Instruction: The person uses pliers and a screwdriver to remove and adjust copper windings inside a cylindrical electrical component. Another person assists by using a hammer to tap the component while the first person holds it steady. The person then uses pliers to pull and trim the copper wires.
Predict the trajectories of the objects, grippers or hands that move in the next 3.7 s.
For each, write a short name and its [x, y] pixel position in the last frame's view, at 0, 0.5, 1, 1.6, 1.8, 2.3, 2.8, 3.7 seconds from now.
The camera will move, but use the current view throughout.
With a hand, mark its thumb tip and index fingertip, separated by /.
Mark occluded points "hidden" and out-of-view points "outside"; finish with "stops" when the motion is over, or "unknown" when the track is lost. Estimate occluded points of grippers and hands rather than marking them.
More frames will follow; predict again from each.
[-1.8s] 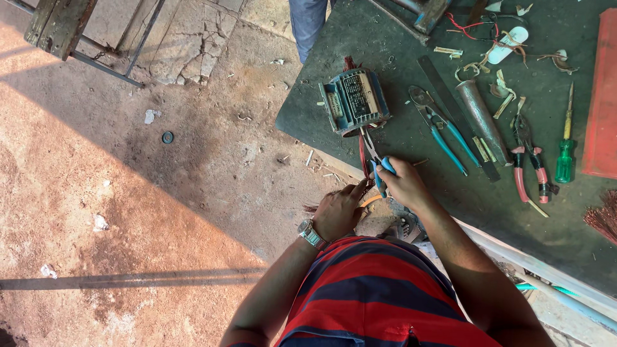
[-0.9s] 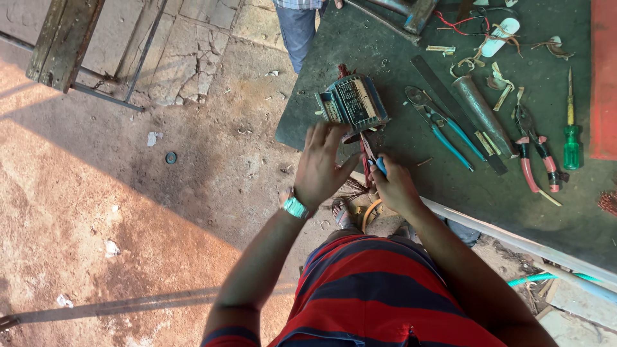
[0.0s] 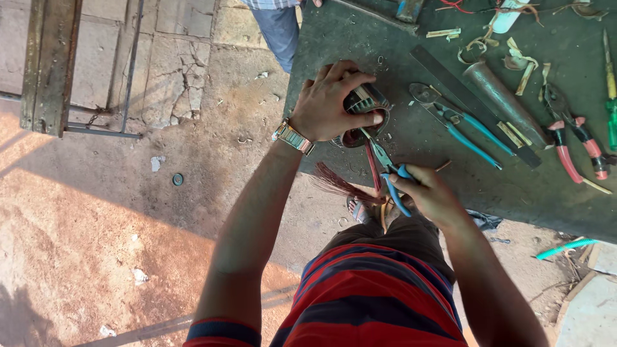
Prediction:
small electric motor with copper windings: [361, 112] [369, 108] [370, 105] [373, 108] [370, 106] [364, 109] [365, 103] [368, 108]
blue-handled needle-nose pliers: [390, 171] [422, 144] [412, 138] [407, 137] [401, 141] [403, 152] [399, 176] [420, 167]
left hand: [379, 125]/[371, 80] [395, 111]/[373, 73] [393, 109]/[371, 70] [395, 109]/[370, 73] [393, 112]/[370, 74] [382, 115]/[364, 74] [383, 124]/[365, 75] [376, 121]/[362, 89]
right hand: [392, 178]/[386, 182] [430, 165]/[426, 136] [427, 153]/[415, 124] [419, 155]/[413, 127] [422, 160]/[424, 144] [402, 175]/[403, 171] [404, 186]/[406, 192] [411, 175]/[416, 173]

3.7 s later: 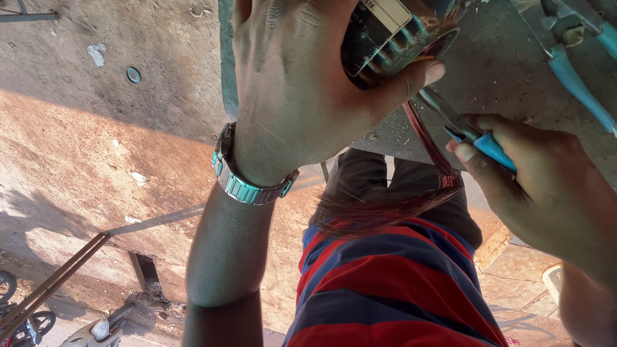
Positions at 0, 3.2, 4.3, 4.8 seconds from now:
small electric motor with copper windings: [393, 37] hidden [414, 54] [403, 53]
blue-handled needle-nose pliers: [472, 136] [459, 136] [441, 100] [440, 115]
right hand: [454, 155]/[462, 141] [447, 150]/[462, 154] [429, 133]/[444, 126] [433, 140]/[438, 131]

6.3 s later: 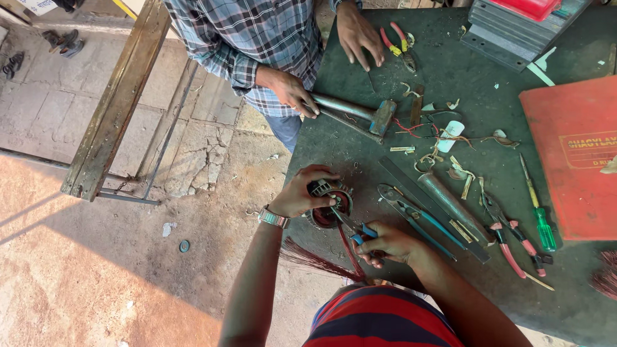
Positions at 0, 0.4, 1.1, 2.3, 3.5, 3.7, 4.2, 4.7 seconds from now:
small electric motor with copper windings: [328, 200] [332, 204] [335, 205] [341, 201] stops
blue-handled needle-nose pliers: [358, 234] [365, 236] [370, 237] [383, 229] [377, 230] [378, 231] [372, 234] [372, 243]
left hand: [333, 206]/[338, 178] [339, 211]/[340, 181] [342, 213]/[343, 182] [350, 204]/[345, 178] [353, 213]/[348, 184] [350, 214]/[346, 185] stops
right hand: [359, 251]/[360, 249] [363, 254]/[364, 252] [365, 247]/[372, 255] [381, 240]/[387, 237] [377, 240]/[382, 232] [378, 240]/[385, 236] [374, 243]/[379, 234] [367, 254]/[372, 256]

